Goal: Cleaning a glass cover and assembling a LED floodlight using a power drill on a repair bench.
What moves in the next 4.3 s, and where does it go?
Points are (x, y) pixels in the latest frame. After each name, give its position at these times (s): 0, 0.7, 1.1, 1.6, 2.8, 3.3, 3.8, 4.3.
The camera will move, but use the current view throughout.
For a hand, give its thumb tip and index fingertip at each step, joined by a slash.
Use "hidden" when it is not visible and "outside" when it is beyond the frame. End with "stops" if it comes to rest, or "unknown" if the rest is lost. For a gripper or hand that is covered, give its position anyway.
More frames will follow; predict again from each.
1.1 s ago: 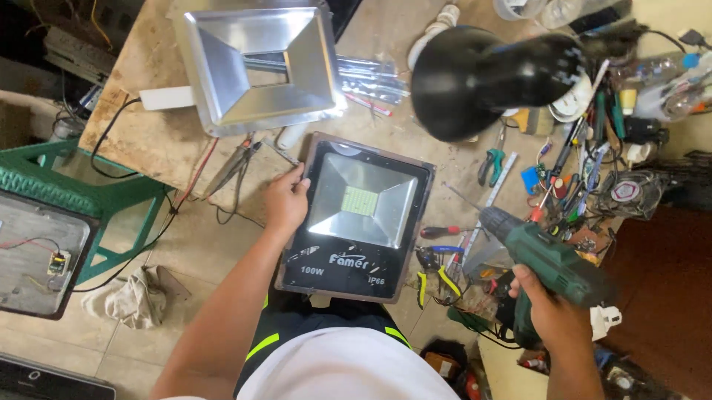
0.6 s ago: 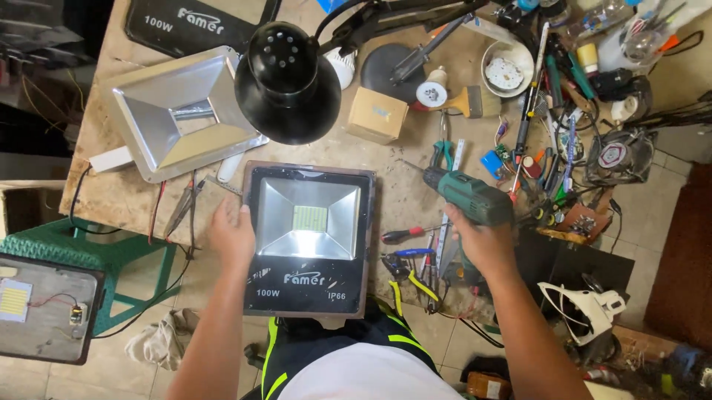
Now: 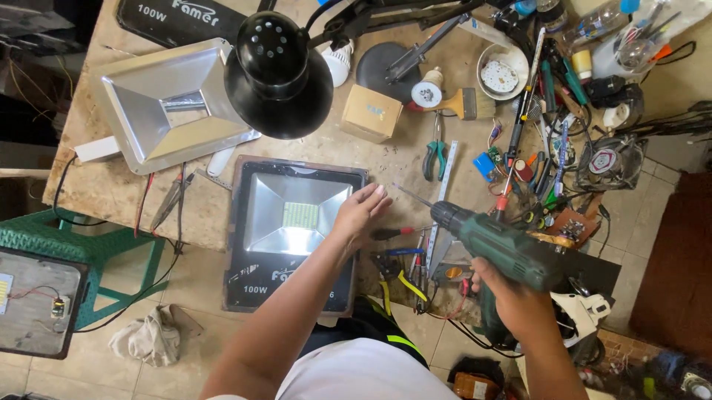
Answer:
green cordless power drill: (501, 248) (542, 269) (528, 227) (446, 180) (433, 168) (418, 152) (410, 158) (409, 156)
left hand: (381, 190)/(377, 186) (385, 230)/(389, 236) (340, 217)/(330, 204) (350, 177)/(349, 169) (363, 172)/(363, 174) (360, 171)/(360, 174) (359, 172)/(353, 173) (353, 169)/(351, 174)
right hand: (481, 259)/(476, 272) (530, 279)/(519, 313) (507, 246)/(498, 231) (426, 207)/(449, 213) (400, 190)/(428, 203) (387, 173)/(424, 181) (382, 180)/(420, 184) (382, 176)/(420, 183)

